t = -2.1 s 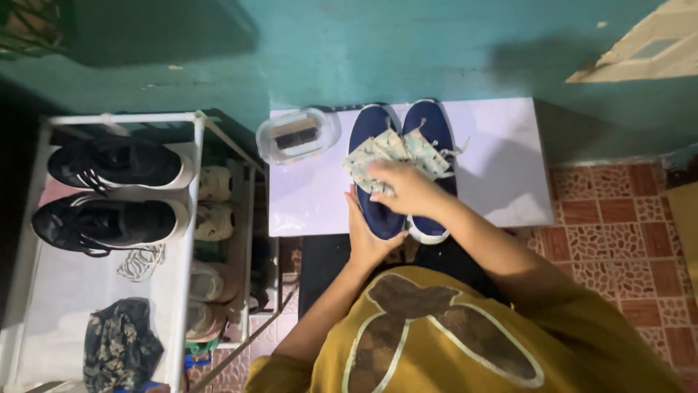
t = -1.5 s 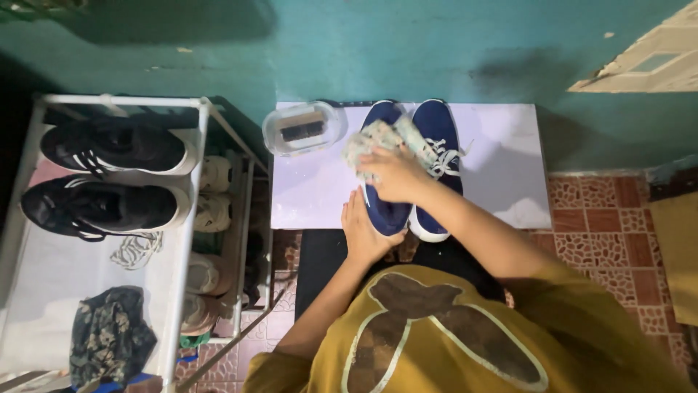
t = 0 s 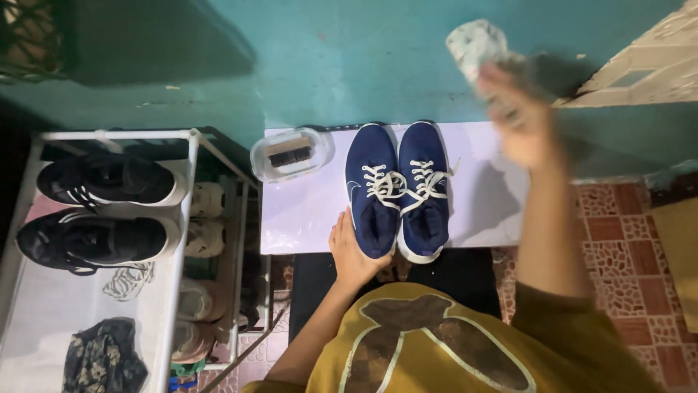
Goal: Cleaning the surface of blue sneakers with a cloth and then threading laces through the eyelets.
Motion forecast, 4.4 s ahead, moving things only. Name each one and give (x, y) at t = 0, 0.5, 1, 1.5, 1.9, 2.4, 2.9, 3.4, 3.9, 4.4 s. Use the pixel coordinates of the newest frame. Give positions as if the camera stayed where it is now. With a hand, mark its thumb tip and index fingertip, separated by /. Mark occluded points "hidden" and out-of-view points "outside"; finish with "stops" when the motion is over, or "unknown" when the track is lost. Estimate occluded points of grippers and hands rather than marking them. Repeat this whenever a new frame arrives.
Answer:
pale green floral cloth: (480, 52) (437, 117) (430, 148) (428, 179) (458, 148) (461, 145) (422, 165) (373, 182) (376, 191) (375, 194)
blue sneaker with white laces: (372, 190) (377, 187) (363, 189) (363, 189) (363, 189) (363, 189) (363, 189) (358, 173) stops
blue sneaker with white laces: (423, 191) (423, 191) (410, 197) (406, 187) (405, 181) (402, 179) (403, 178) (410, 175) stops
left hand: (392, 251)/(350, 209) (393, 255)/(354, 207) (422, 242)/(428, 227) (419, 241)/(425, 225) (413, 238)/(394, 214) (408, 233)/(381, 209) (405, 244)/(402, 218) (386, 240)/(329, 205) (385, 232)/(339, 199) (380, 227)/(338, 197)
right hand: (483, 113)/(477, 81) (460, 119)/(458, 114) (416, 165)/(415, 150) (435, 203)/(436, 190) (438, 196)/(442, 177) (462, 169)/(462, 165) (435, 164)/(440, 162) (352, 204)/(352, 194) (354, 227)/(360, 207) (356, 221)/(355, 192)

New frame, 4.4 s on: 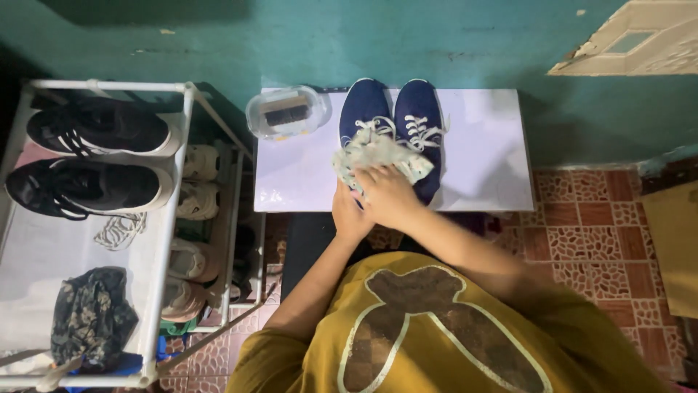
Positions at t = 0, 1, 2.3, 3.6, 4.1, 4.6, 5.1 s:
pale green floral cloth: (380, 159) (457, 130) (495, 133) (489, 141) (485, 144) (493, 141) (469, 144)
blue sneaker with white laces: (365, 138) (376, 138) (367, 140) (378, 148) (375, 150) (417, 185) (393, 143)
blue sneaker with white laces: (419, 140) (419, 140) (408, 144) (421, 147) (415, 149) (446, 130) (342, 157)
left hand: (382, 196)/(340, 162) (393, 202)/(349, 153) (398, 215)/(401, 173) (410, 166)/(417, 162) (393, 167)/(399, 170) (407, 141)/(434, 122) (361, 108)/(339, 99)
right hand: (359, 186)/(358, 156) (473, 124)/(465, 124) (533, 141)/(504, 128) (529, 148)/(507, 135) (527, 150)/(503, 138) (510, 156)/(483, 145) (508, 152)/(482, 138)

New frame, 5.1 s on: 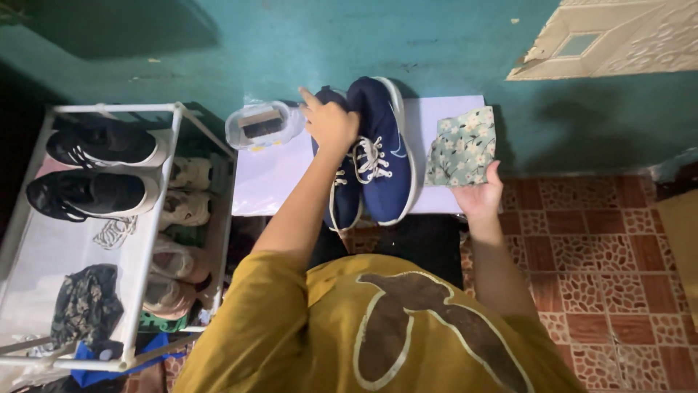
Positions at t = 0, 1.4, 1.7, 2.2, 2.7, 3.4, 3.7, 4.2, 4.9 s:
pale green floral cloth: (462, 148) (457, 117) (485, 118) (389, 104) (421, 199) (419, 118) (448, 123) (382, 140) (381, 178)
blue sneaker with white laces: (383, 151) (467, 133) stops
blue sneaker with white laces: (339, 166) (369, 146) (372, 148) (362, 150) (360, 153) (363, 152) (366, 155) (360, 156) (364, 149)
left hand: (355, 118)/(334, 111) (387, 213)/(380, 164) (391, 214)/(367, 160) (375, 216)/(332, 164) (360, 203)/(342, 171) (365, 169)/(351, 140) (375, 139)/(379, 131) (352, 143)/(337, 127) (356, 150)/(340, 123)
right hand: (500, 155)/(475, 143) (437, 165)/(432, 128) (455, 148)/(460, 122) (378, 129)/(386, 102) (430, 185)/(425, 164) (427, 118)/(436, 104) (473, 123)/(478, 104) (360, 174)/(369, 136) (376, 159)/(383, 150)

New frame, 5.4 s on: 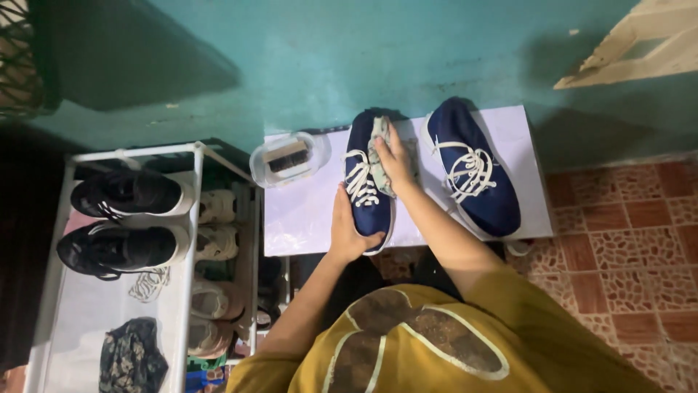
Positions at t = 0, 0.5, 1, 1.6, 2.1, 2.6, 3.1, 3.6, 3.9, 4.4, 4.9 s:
pale green floral cloth: (384, 153) (415, 176) (412, 120) (332, 225) (391, 118) (382, 206) (389, 145) (325, 249) (336, 231) (433, 143) (367, 155)
blue sneaker with white laces: (472, 168) (472, 168) (472, 168) (472, 168) (472, 168) (472, 168) (472, 168) (472, 168) (472, 168) (463, 175) (447, 173)
blue sneaker with white laces: (368, 180) (369, 175) (366, 162) (361, 172) (391, 179) (393, 157) (401, 172) (369, 171) (363, 182) stops
left hand: (385, 235)/(339, 181) (385, 230)/(336, 178) (379, 203)/(334, 159) (311, 224)/(320, 217) (394, 142)/(400, 105) (364, 224)/(384, 198) (374, 178)/(385, 138) (322, 258)/(325, 233) (330, 219)/(324, 200) (442, 172)/(436, 148) (387, 177)/(378, 159)
right hand: (378, 135)/(387, 120) (404, 162)/(414, 149) (417, 100)/(424, 93) (356, 164)/(375, 135) (398, 156)/(407, 138) (397, 149)/(410, 144) (404, 151)/(413, 142) (367, 154)/(386, 141) (429, 165)/(464, 113) (459, 153)/(473, 128) (440, 157)/(470, 125)

